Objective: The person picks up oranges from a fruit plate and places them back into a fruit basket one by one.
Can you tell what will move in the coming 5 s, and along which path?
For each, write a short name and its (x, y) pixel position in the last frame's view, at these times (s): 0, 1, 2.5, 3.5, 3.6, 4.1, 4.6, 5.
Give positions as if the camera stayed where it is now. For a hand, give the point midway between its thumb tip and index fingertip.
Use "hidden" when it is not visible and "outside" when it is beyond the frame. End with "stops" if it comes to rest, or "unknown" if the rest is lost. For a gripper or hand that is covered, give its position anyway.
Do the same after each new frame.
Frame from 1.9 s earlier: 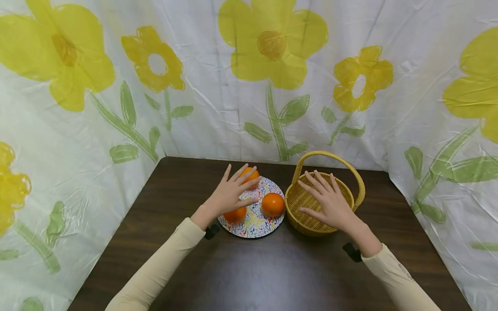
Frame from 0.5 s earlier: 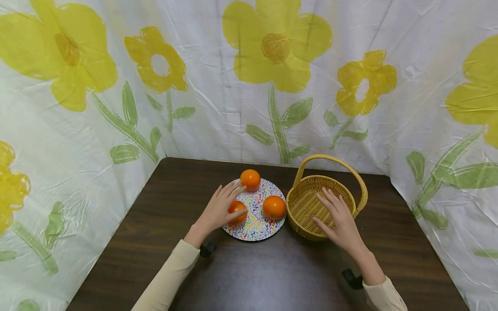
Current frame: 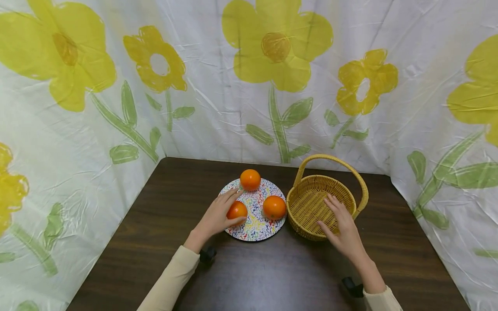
orange: (237, 213) (236, 213) (245, 207) (258, 199) (261, 198) (273, 197) (284, 195) (289, 195)
left hand: (241, 205) (237, 212) (246, 207) (260, 200) (262, 199) (275, 196) (286, 194) (291, 194)
right hand: (320, 212) (330, 223) (351, 221) (344, 219) stops

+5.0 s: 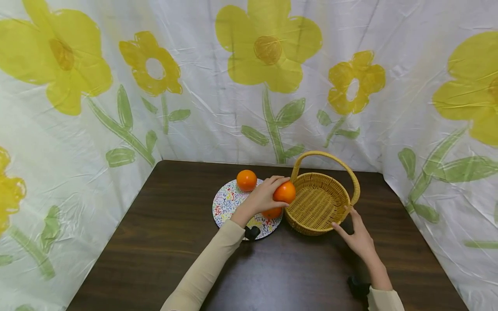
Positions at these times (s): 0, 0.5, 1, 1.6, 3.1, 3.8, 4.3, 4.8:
orange: (284, 193) (288, 191) (290, 190) (296, 191) (300, 198) stops
left hand: (287, 192) (291, 191) (294, 190) (300, 190) (303, 198) (304, 197) (298, 196) (291, 196)

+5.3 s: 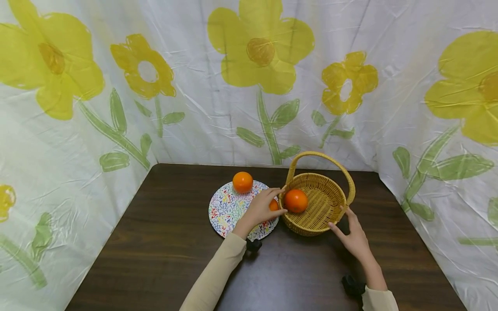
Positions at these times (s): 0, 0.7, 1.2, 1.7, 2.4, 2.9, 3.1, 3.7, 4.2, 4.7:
orange: (270, 206) (270, 206) (267, 207) (269, 206) (270, 200) (275, 196) (278, 195) (289, 198) (297, 200) (298, 204)
left hand: (283, 200) (274, 204) (271, 205) (272, 204) (274, 198) (279, 193) (283, 193) (293, 196) (299, 201) (302, 204)

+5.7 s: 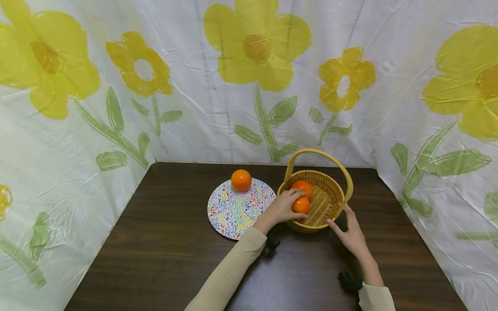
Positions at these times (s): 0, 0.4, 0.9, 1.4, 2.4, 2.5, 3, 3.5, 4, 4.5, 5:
left hand: (304, 205) (305, 206) (306, 204) (307, 202) (301, 200) (300, 199) (290, 198) (283, 201) (275, 201) (267, 202) (255, 198)

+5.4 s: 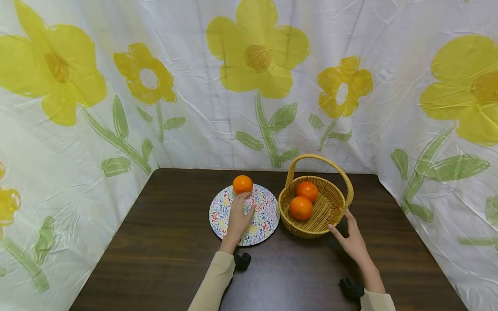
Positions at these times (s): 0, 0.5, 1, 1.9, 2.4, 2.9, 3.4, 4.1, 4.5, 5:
orange: (243, 186) (243, 186) (243, 186) (243, 185) (244, 184) (244, 184) (246, 187) (252, 190) (257, 192) (260, 193)
left hand: (250, 200) (241, 193) (239, 188) (239, 185) (241, 182) (242, 181) (244, 184) (251, 187) (256, 190) (260, 191)

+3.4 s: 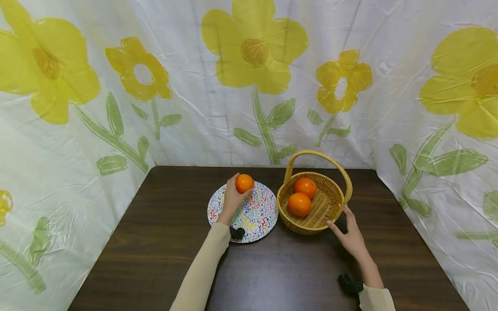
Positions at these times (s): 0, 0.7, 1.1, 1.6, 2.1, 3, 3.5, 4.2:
orange: (244, 184) (251, 188) (255, 189) (259, 191) (264, 192) (275, 193) (284, 196) (293, 204)
left hand: (243, 181) (250, 185) (254, 187) (258, 189) (264, 190) (275, 191) (285, 195) (295, 204)

